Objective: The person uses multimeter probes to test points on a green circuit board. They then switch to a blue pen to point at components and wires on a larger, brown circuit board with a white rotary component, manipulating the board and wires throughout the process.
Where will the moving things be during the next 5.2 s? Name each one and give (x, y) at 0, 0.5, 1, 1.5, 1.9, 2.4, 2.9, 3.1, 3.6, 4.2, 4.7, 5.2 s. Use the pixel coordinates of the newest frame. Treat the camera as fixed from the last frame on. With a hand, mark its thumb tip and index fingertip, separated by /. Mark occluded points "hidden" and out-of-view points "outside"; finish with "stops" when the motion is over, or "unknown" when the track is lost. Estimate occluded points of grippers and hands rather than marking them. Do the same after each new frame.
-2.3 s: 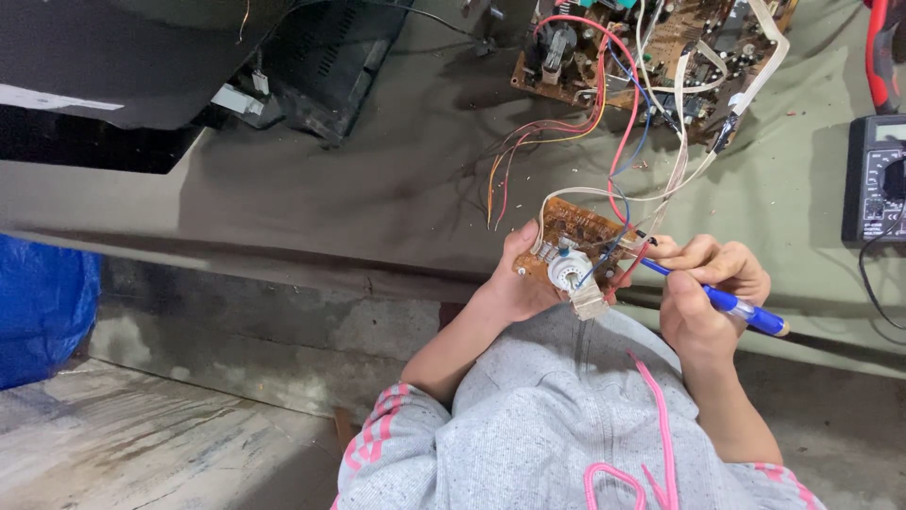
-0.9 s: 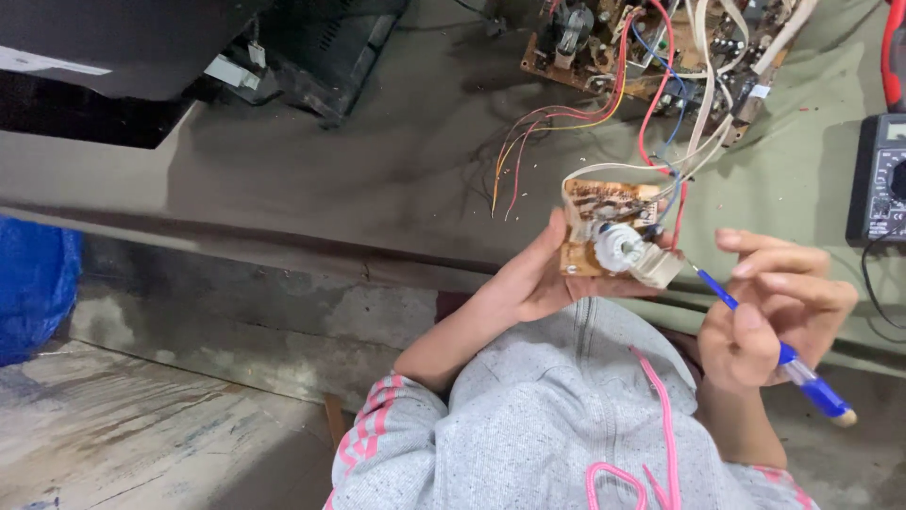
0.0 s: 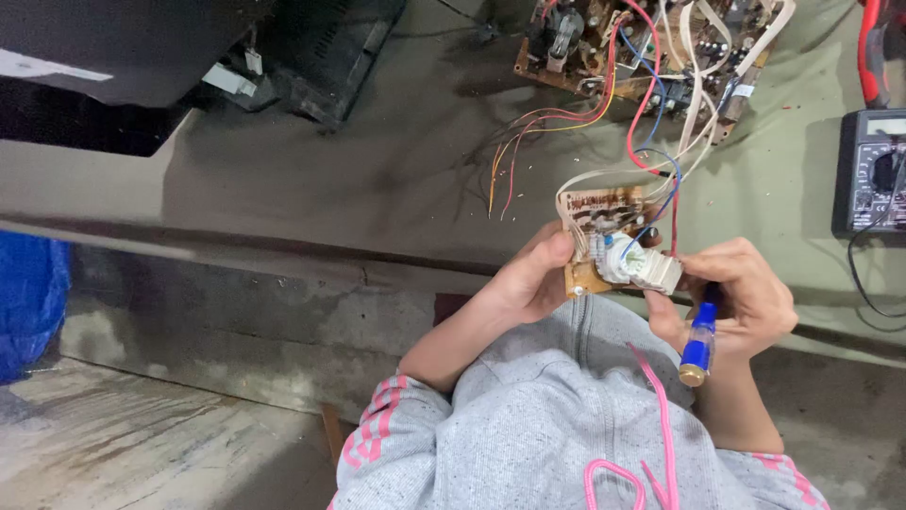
small brown circuit board with white socket: (612, 241) (606, 252) (607, 245) (607, 242) (610, 239) (605, 224) (606, 211) (606, 212) (618, 206) (626, 203) (608, 197) (601, 199)
blue pen-style tester screwdriver: (702, 329) (705, 342) (691, 338) (700, 330) (701, 326) (726, 303) (700, 323) (687, 311) (683, 298) (678, 285) (700, 342) (701, 331)
left hand: (569, 242)/(625, 227) (558, 278)/(645, 218) (577, 271)/(661, 205) (587, 282)/(666, 201) (587, 282)/(663, 196) (587, 283)/(618, 208) (567, 226)/(605, 210) (567, 218)/(612, 210) (593, 197)/(636, 203) (600, 208)/(635, 209) (558, 190)/(631, 177) (550, 205)/(631, 166)
right hand: (650, 282)/(682, 267) (659, 290)/(688, 258) (647, 303)/(675, 266) (664, 284)/(688, 258) (669, 279)/(691, 250) (703, 263)/(708, 221) (686, 293)/(648, 275) (665, 267)/(633, 268) (656, 252)/(648, 282) (662, 237)/(650, 261) (673, 324)/(662, 296) (692, 308)/(666, 293)

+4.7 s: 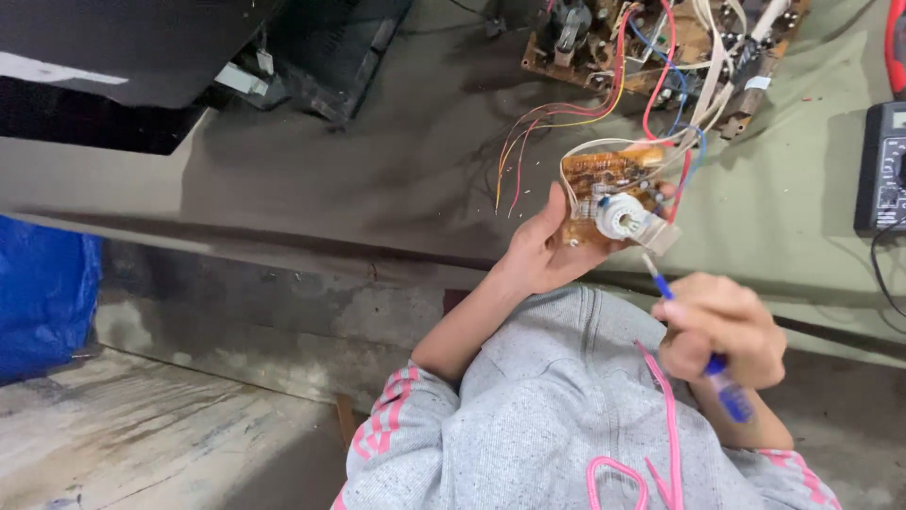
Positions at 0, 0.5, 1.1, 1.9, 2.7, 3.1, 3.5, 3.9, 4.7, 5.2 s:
small brown circuit board with white socket: (612, 195) (603, 197) (607, 204) (590, 220) (558, 170) (574, 213) (615, 258) (699, 272) (634, 290) (650, 300)
blue pen-style tester screwdriver: (701, 344) (701, 333) (666, 324) (705, 237) (701, 245) (738, 243) (681, 316) (753, 308) (713, 321) (754, 318)
left hand: (560, 188)/(637, 174) (550, 204)/(636, 164) (560, 223)/(616, 201) (562, 173)/(614, 220) (534, 174)/(556, 186) (569, 251)/(610, 170) (653, 302)/(614, 217) (616, 275)/(668, 242) (731, 191)/(783, 137) (725, 191)/(713, 199)
right hand: (673, 326)/(663, 297) (693, 310)/(668, 294) (625, 291)/(641, 288) (661, 230)/(657, 178) (667, 212)/(657, 195) (719, 181)/(714, 176) (612, 313)/(659, 222) (661, 307)/(711, 234) (651, 297)/(640, 303) (695, 312)/(656, 274)

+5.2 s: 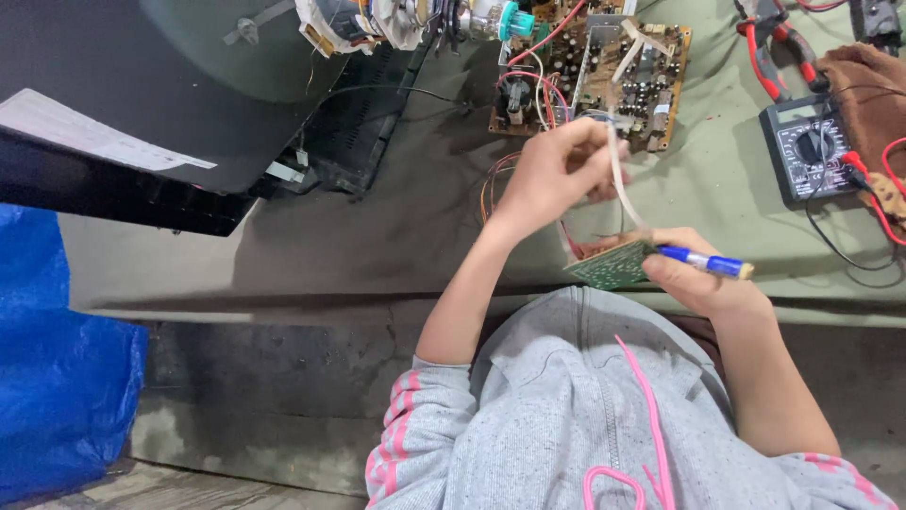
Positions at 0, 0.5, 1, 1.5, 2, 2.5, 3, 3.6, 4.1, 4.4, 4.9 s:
small brown circuit board with white socket: (613, 264) (619, 241) (609, 253) (605, 252) (633, 237) (632, 231) (600, 204) (559, 199) (574, 207) (570, 220) (572, 202)
blue pen-style tester screwdriver: (694, 258) (686, 249) (667, 250) (651, 264) (683, 250) (681, 239) (645, 205) (732, 211) (653, 228) (676, 212) (705, 218)
left hand: (619, 151)/(619, 163) (601, 185)/(617, 159) (569, 176)/(575, 151) (580, 157)/(576, 128) (466, 127)/(495, 129) (529, 204)/(539, 201) (558, 192)/(618, 174) (531, 198)/(561, 149) (557, 201)/(588, 167) (554, 219)/(608, 191) (565, 211)/(590, 152)
right hand: (646, 261)/(614, 245) (649, 252)/(606, 229) (626, 247)/(598, 246) (626, 254)/(597, 251) (690, 250)/(640, 234) (658, 234)/(630, 232) (620, 197)/(595, 198) (706, 176)/(682, 188) (617, 195)/(621, 201) (631, 177)/(634, 176) (697, 183)/(679, 165)

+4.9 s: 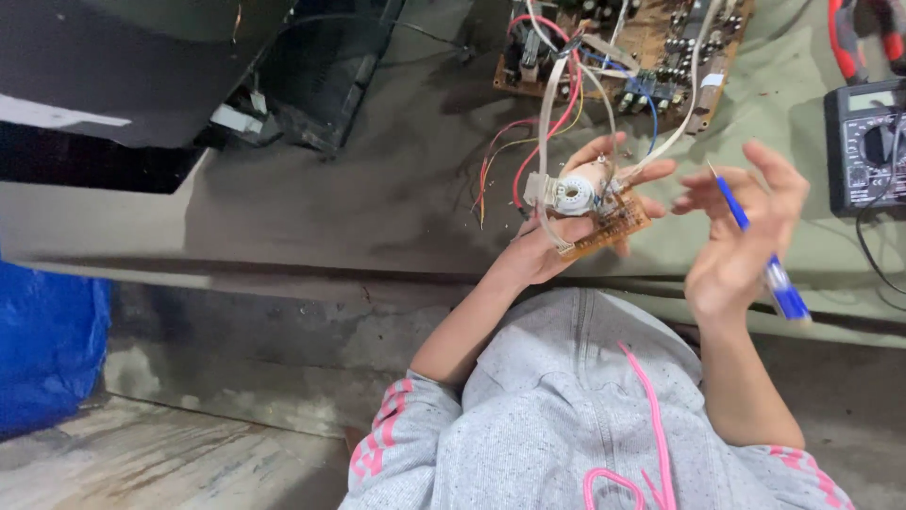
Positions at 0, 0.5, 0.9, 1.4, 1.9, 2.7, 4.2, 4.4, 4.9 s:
small brown circuit board with white socket: (595, 208) (583, 202) (590, 202) (568, 196) stops
blue pen-style tester screwdriver: (760, 248) (650, 318) (620, 311) (622, 310) (623, 308) (617, 303) (615, 306) (628, 303) (623, 303)
left hand: (586, 226)/(623, 141) (526, 194)/(568, 115) (517, 208)/(593, 196) (519, 189)/(575, 141) (530, 169)/(574, 132) (493, 221)/(550, 126) (496, 213)/(614, 154) (495, 214)/(587, 147) (495, 218)/(601, 147)
right hand: (763, 205)/(735, 169) (605, 279)/(625, 279) (579, 272)/(599, 279) (585, 273)/(598, 278) (584, 269)/(601, 281) (579, 261)/(598, 282) (585, 265)/(597, 282) (595, 262)/(607, 276) (595, 258)/(611, 286)

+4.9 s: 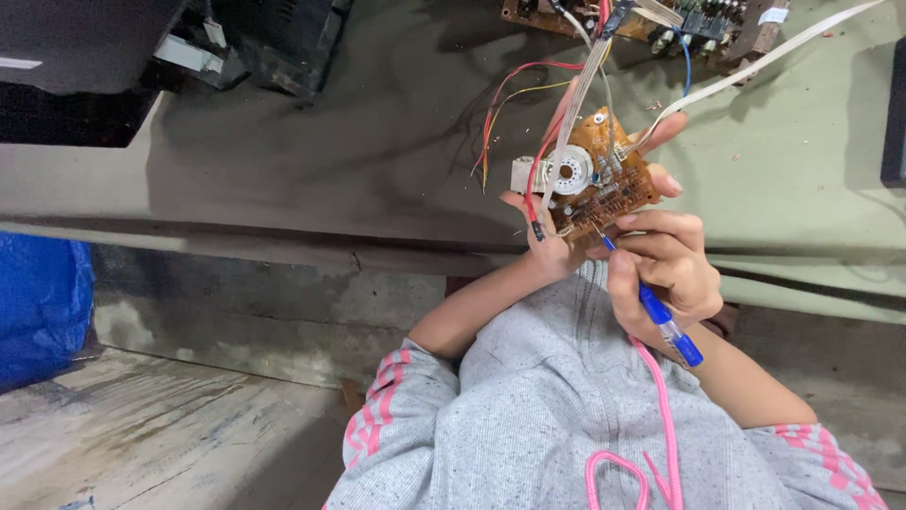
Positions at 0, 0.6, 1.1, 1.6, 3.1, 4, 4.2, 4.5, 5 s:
small brown circuit board with white socket: (596, 176) (594, 158) (588, 155) (585, 150) (584, 149) (586, 145) stops
blue pen-style tester screwdriver: (653, 302) (645, 276) (632, 267) (641, 258) (621, 260) (621, 259) (619, 263) (673, 269) (655, 260)
left hand: (505, 195)/(638, 109) (508, 187)/(593, 71) (513, 173)/(584, 89) (510, 178)/(585, 90) (510, 174)/(582, 94) (508, 175)/(578, 94) (511, 173)/(579, 96) (513, 170)/(587, 93) (515, 166)/(582, 92)
right hand: (624, 249)/(639, 280) (621, 225)/(630, 256) (610, 213)/(621, 248) (617, 205)/(632, 240) (598, 211)/(602, 232) (598, 210)/(604, 233) (595, 212)/(594, 229) (645, 221)/(629, 246) (619, 226)/(643, 229)

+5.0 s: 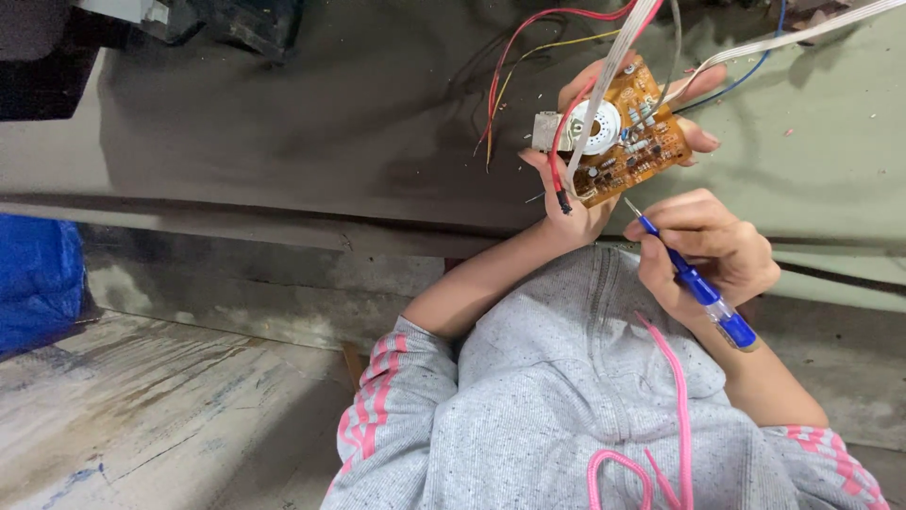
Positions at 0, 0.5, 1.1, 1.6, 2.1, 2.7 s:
blue pen-style tester screwdriver: (692, 279) (675, 274) (664, 272) (666, 272) (688, 268) (646, 269)
right hand: (651, 235)/(680, 241) (643, 214)/(665, 239) (631, 212)/(655, 240) (634, 211)/(662, 243) (645, 207)/(675, 242) (624, 219)/(644, 237)

